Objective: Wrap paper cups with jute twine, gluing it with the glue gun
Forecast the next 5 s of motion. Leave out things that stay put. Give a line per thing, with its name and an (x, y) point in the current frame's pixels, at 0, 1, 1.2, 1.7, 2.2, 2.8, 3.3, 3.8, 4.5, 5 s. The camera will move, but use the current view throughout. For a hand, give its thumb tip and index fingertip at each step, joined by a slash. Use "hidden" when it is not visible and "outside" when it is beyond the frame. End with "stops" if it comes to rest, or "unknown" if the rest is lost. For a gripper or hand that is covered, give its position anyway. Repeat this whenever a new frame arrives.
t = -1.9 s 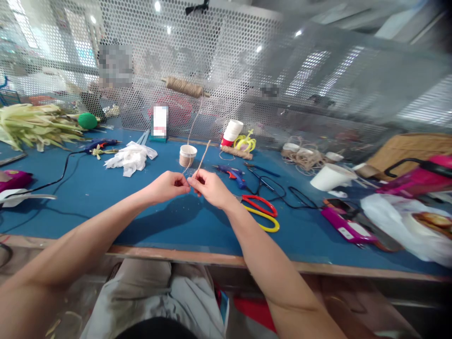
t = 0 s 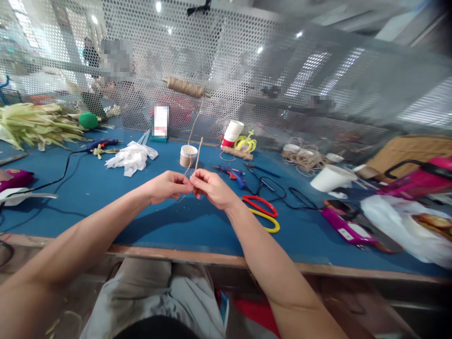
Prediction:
thin twine-wrapped stick: (196, 162) (196, 160) (196, 161) (190, 155) (180, 145) (168, 156) (165, 154) (163, 153) (155, 154) (156, 154)
blue hot glue gun: (234, 173) (234, 173) (234, 173) (234, 173) (234, 173) (234, 173) (233, 171) (233, 170) (213, 174) (211, 177)
left hand: (195, 188)/(188, 191) (195, 187)/(189, 190) (195, 189)/(189, 191) (194, 181)/(187, 183) (191, 175)/(187, 177) (188, 171)/(183, 179) (186, 170)/(181, 175) (185, 168)/(181, 172) (178, 161)/(177, 167) (179, 161)/(178, 168)
right hand: (189, 178)/(192, 183) (191, 174)/(192, 180) (189, 176)/(192, 184) (193, 170)/(191, 182) (189, 176)/(191, 180) (188, 177)/(192, 182) (214, 159)/(212, 164) (233, 177)/(234, 177) (204, 182)/(205, 186) (202, 184)/(204, 192)

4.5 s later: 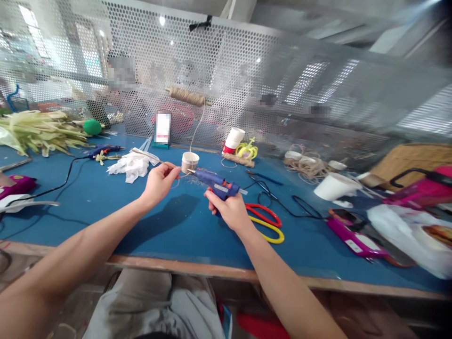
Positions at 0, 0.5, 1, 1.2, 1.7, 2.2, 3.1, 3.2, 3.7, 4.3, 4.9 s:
right hand: (206, 190)/(206, 194) (204, 193)/(206, 201) (205, 193)/(207, 203) (204, 193)/(208, 203) (204, 193)/(208, 203) (205, 193)/(208, 202) (205, 193)/(207, 202) (205, 193)/(207, 202) (205, 194)/(208, 204) (205, 193)/(208, 201) (209, 191)/(208, 196)

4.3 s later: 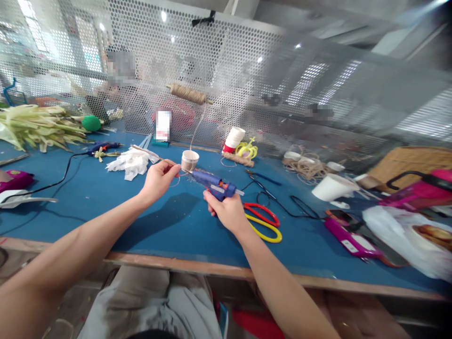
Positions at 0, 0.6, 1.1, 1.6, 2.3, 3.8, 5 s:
thin twine-wrapped stick: (160, 159) (161, 160) (161, 160) (163, 161) (166, 159) (198, 178) (206, 175)
blue hot glue gun: (215, 184) (219, 183) (218, 184) (220, 183) (240, 166) (234, 182) (234, 182)
left hand: (180, 166)/(178, 173) (181, 165)/(178, 171) (181, 163)/(178, 169) (182, 165)/(179, 171) (188, 173)/(184, 178) (199, 208)/(203, 211) (187, 200)/(189, 203)
right hand: (204, 191)/(206, 199) (208, 190)/(207, 195) (208, 192)/(208, 195) (210, 191)/(210, 193) (230, 170)/(233, 173) (190, 194)/(196, 191) (191, 186)/(198, 192)

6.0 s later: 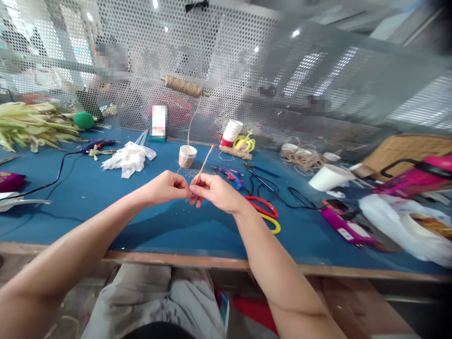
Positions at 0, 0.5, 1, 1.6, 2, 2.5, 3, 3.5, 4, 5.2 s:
right hand: (188, 187)/(192, 190) (189, 184)/(196, 189) (190, 184)/(195, 188) (188, 183)/(192, 184) (188, 179)/(193, 180) (187, 178)/(194, 182) (187, 179)/(195, 183) (187, 179)/(197, 184) stops

